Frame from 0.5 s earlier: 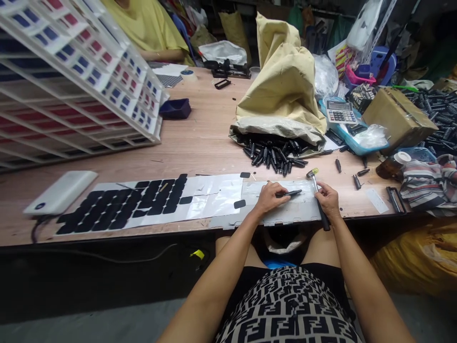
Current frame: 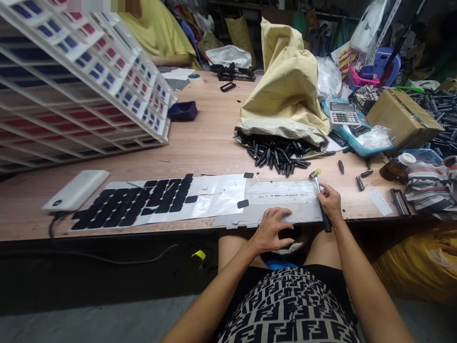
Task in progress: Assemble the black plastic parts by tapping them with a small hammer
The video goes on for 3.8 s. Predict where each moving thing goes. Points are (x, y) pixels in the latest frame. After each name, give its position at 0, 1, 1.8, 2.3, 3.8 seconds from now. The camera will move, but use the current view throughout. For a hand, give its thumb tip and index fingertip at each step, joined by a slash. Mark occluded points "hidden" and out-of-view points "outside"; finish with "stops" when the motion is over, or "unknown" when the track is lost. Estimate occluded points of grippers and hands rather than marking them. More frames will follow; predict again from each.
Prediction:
small hammer with yellow tip: (322, 202) (321, 201) (313, 206) (307, 210) (325, 196)
black plastic part: hidden (257, 170) (291, 189) (289, 188) (293, 190)
left hand: (290, 236)/(292, 227) (254, 173)/(254, 173) (289, 192)/(289, 188) stops
right hand: (318, 193)/(317, 184) (318, 193)/(317, 184) (310, 201)/(308, 189) (301, 206)/(296, 194) (321, 190)/(321, 181)

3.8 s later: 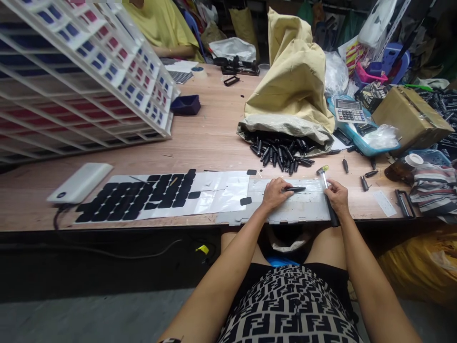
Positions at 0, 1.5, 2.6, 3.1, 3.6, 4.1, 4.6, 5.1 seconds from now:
small hammer with yellow tip: (328, 196) (328, 198) (308, 201) (321, 202) (325, 200) stops
black plastic part: hidden (263, 174) (293, 186) (294, 186) (298, 209) hidden hidden hidden
black plastic part: hidden hidden hidden hidden hidden hidden (263, 156) (290, 191)
left hand: (291, 192)/(292, 188) (266, 176)/(265, 175) (291, 189)/(292, 185) (291, 189)/(292, 185) (293, 211)/(295, 207) (286, 204)/(288, 196) (266, 160)/(263, 156) (288, 194)/(289, 189)
right hand: (325, 190)/(324, 180) (325, 190)/(324, 181) (307, 204)/(302, 191) (316, 198)/(313, 187) (320, 193)/(318, 184) stops

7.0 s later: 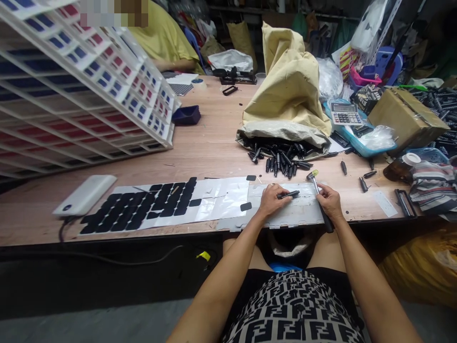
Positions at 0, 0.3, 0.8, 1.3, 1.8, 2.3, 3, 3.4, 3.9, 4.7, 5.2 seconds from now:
small hammer with yellow tip: (321, 202) (322, 200) (321, 201) (321, 201) (321, 201) (308, 210) (319, 206) (323, 203) stops
black plastic part: (289, 194) (300, 231) hidden hidden hidden hidden hidden hidden hidden hidden hidden
black plastic part: hidden hidden hidden (257, 155) (289, 191) (287, 191) (289, 190) (288, 194) (288, 230) hidden hidden
black plastic part: hidden hidden hidden hidden hidden hidden hidden hidden hidden (248, 159) (295, 192)
left hand: (290, 198)/(290, 194) (298, 232)/(299, 227) (272, 172)/(271, 174) (261, 160)/(258, 158) (290, 195)/(289, 190) (289, 194)/(288, 190) (289, 194)/(288, 190) (288, 198)/(288, 194) (296, 242)/(296, 235) (253, 163)/(249, 165) (294, 196)/(293, 192)
right hand: (317, 195)/(315, 185) (317, 195)/(315, 185) (317, 194)/(315, 185) (317, 194)/(315, 185) (317, 194)/(315, 184) (303, 208)/(298, 195) (313, 202)/(310, 191) (318, 197)/(316, 188) stops

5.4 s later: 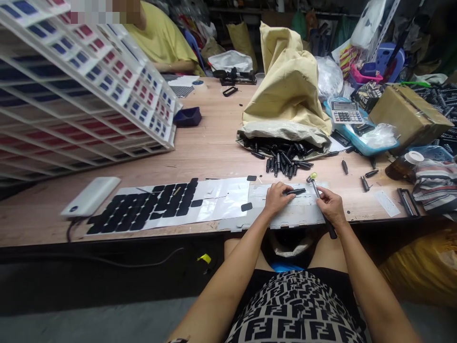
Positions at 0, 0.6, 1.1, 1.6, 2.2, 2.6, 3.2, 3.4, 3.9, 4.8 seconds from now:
small hammer with yellow tip: (323, 205) (314, 211) (325, 204) (327, 203) (327, 203) (326, 203) (326, 203) (327, 203) (313, 211) (326, 203)
black plastic part: (296, 191) (293, 190) (295, 191) (300, 208) hidden hidden hidden hidden hidden hidden
black plastic part: hidden hidden hidden hidden hidden (267, 163) (289, 194) stops
left hand: (293, 194)/(293, 190) (293, 193)/(294, 190) (293, 195)/(293, 190) (297, 212)/(297, 208) (294, 220)/(293, 214) (268, 166)/(267, 166) (289, 197)/(289, 193) stops
right hand: (317, 199)/(315, 188) (309, 208)/(303, 196) (319, 199)/(317, 188) (322, 196)/(320, 187) (322, 196)/(320, 187) (322, 197)/(320, 188) (322, 196)/(320, 187) (322, 197)/(320, 187) (307, 208)/(302, 196) (321, 197)/(319, 187)

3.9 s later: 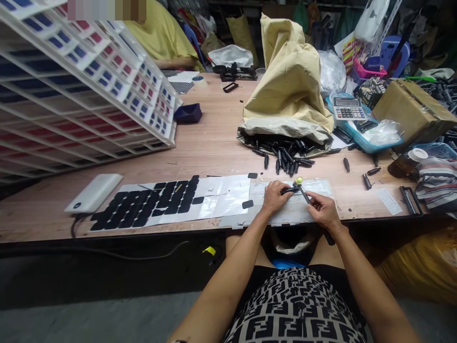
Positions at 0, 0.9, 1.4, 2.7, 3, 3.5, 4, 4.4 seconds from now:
small hammer with yellow tip: (314, 209) (328, 201) (330, 200) (328, 200) (329, 199) (318, 204) (313, 205) (324, 204)
black plastic part: (291, 190) (291, 189) (296, 206) hidden hidden hidden hidden hidden
black plastic part: (266, 161) (266, 161) (266, 161) (267, 162) (293, 189) stops
left hand: (291, 192)/(290, 189) (291, 191)/(291, 189) (296, 208)/(295, 207) (268, 168)/(267, 165) (289, 191)/(290, 187) stops
right hand: (309, 206)/(304, 193) (323, 195)/(320, 184) (324, 193)/(322, 184) (324, 193)/(322, 185) (324, 193)/(322, 184) (316, 199)/(312, 187) (309, 204)/(303, 192) (319, 198)/(316, 188)

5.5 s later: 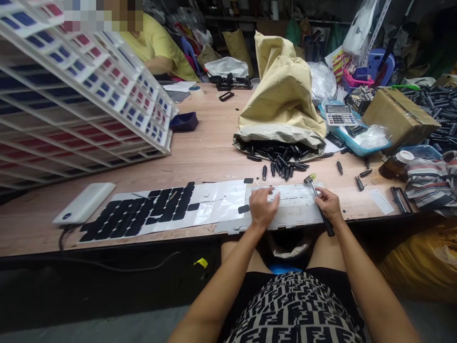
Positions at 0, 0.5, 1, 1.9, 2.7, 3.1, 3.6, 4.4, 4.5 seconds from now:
small hammer with yellow tip: (321, 205) (320, 205) (320, 205) (308, 207) (324, 201) (323, 201) (323, 200) (323, 200) (321, 204)
black plastic part: (264, 172) (273, 180) (287, 194) (287, 191) (295, 209) hidden hidden hidden hidden
black plastic part: hidden hidden (261, 173) (261, 173) (261, 173) (261, 173) (262, 171) (285, 193) (285, 194)
left hand: (278, 195)/(276, 191) (273, 184)/(271, 183) (285, 196)/(285, 192) (283, 193)/(285, 190) (289, 211)/(292, 207) (294, 239)/(296, 231) (264, 173)/(260, 176) (285, 197)/(285, 193) (286, 197)/(285, 193)
right hand: (316, 199)/(313, 190) (316, 200)/(313, 190) (316, 200)/(313, 190) (305, 207)/(298, 195) (319, 194)/(318, 185) (320, 194)/(318, 185) (320, 194)/(317, 185) (319, 195)/(317, 185) (315, 198)/(313, 187)

